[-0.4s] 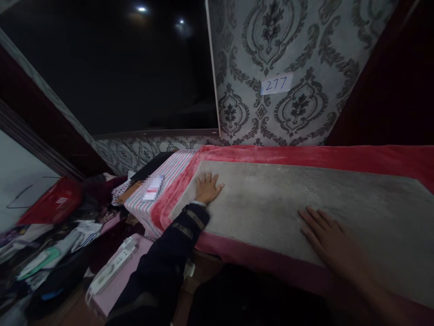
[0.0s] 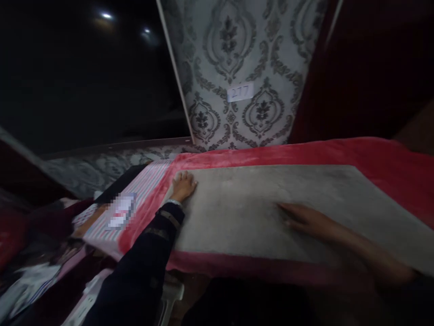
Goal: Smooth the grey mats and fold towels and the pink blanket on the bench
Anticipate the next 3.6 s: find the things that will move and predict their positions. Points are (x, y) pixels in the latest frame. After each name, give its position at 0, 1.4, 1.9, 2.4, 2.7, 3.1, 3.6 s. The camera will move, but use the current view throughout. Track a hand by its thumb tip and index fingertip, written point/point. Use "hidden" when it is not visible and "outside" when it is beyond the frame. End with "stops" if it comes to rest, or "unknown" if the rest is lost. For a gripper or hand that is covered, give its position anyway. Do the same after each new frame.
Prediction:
left hand: (196, 182)/(192, 177) (206, 202)/(210, 186) unknown
right hand: (279, 219)/(270, 202) (324, 200)/(322, 186) (416, 216)/(418, 210) (384, 208)/(386, 197) (353, 222)/(350, 206) (398, 233)/(394, 217) (275, 231)/(272, 214)

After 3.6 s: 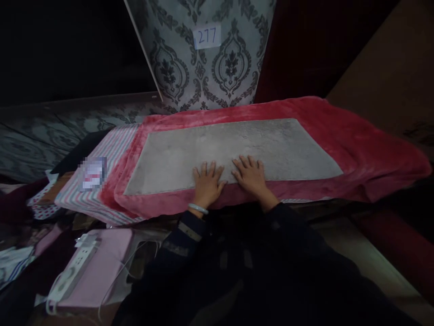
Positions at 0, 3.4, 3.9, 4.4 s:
left hand: (223, 179)/(221, 165) (130, 193)/(128, 187) (128, 192)/(126, 196) (143, 180)/(140, 169)

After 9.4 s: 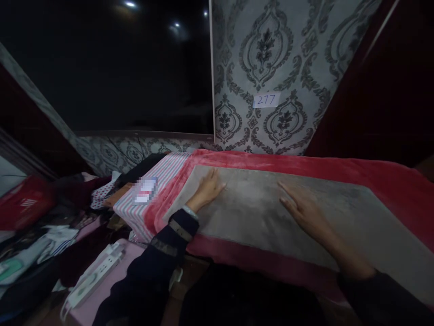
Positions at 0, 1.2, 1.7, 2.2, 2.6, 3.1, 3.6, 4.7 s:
grey towel: (281, 216) (291, 213) (320, 214) (312, 213) (311, 213) (316, 214) stops
left hand: (224, 182)/(220, 166) (198, 183)/(199, 182) (288, 213)/(289, 200) (231, 192)/(231, 186) (236, 198)/(238, 190) (240, 199)/(239, 190) (243, 200)/(239, 190) (241, 202)/(238, 190)
right hand: (285, 198)/(277, 183) (279, 214)/(277, 203) (290, 202)/(284, 196) (278, 196)/(275, 183) (291, 200)/(287, 185) (295, 200)/(290, 185) (296, 210)/(297, 195) (304, 219)/(304, 220)

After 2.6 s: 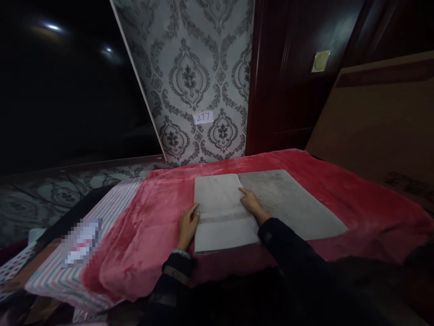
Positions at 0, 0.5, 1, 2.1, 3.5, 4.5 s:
left hand: (197, 214)/(198, 205) (200, 213)/(199, 205) (203, 214)/(199, 205) (202, 216)/(198, 205) (211, 244)/(213, 228) (232, 208)/(238, 201)
right hand: (242, 199)/(237, 187) (244, 198)/(239, 186) (247, 206)/(245, 193) (254, 212)/(254, 213) (195, 188)/(193, 183) (222, 230)/(215, 218)

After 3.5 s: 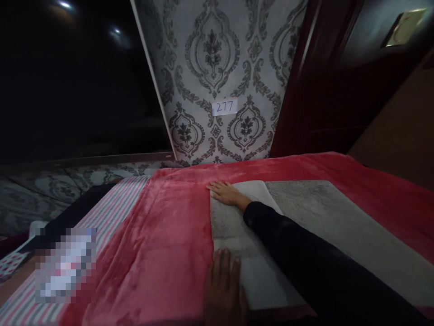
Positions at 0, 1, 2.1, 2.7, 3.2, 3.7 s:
left hand: (236, 281)/(239, 258) (267, 232)/(272, 220) (256, 208)/(260, 197) (234, 186)/(233, 179) (239, 221)/(239, 205) (223, 229)/(223, 225)
right hand: (210, 195)/(207, 186) (253, 264)/(241, 243) (254, 263)/(239, 241) (254, 261)/(240, 240) stops

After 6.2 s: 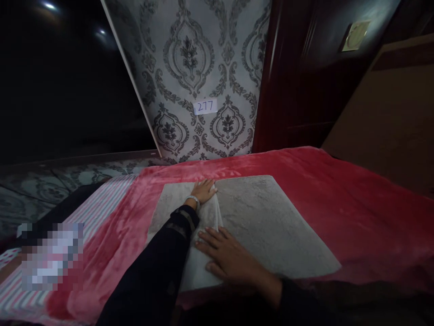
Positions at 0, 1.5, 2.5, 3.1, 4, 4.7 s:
grey towel: (231, 222) (224, 221) (206, 229) (204, 225) (203, 228) (199, 228)
left hand: (216, 191)/(216, 183) (212, 213)/(210, 199) (189, 194)/(198, 193) (194, 208)/(192, 204) (179, 226)/(176, 227) (178, 229)/(172, 237)
right hand: (205, 272)/(193, 246) (296, 216)/(293, 213) (216, 205)/(213, 197) (245, 207)/(246, 204) (257, 215)/(254, 210) (250, 212)/(247, 210)

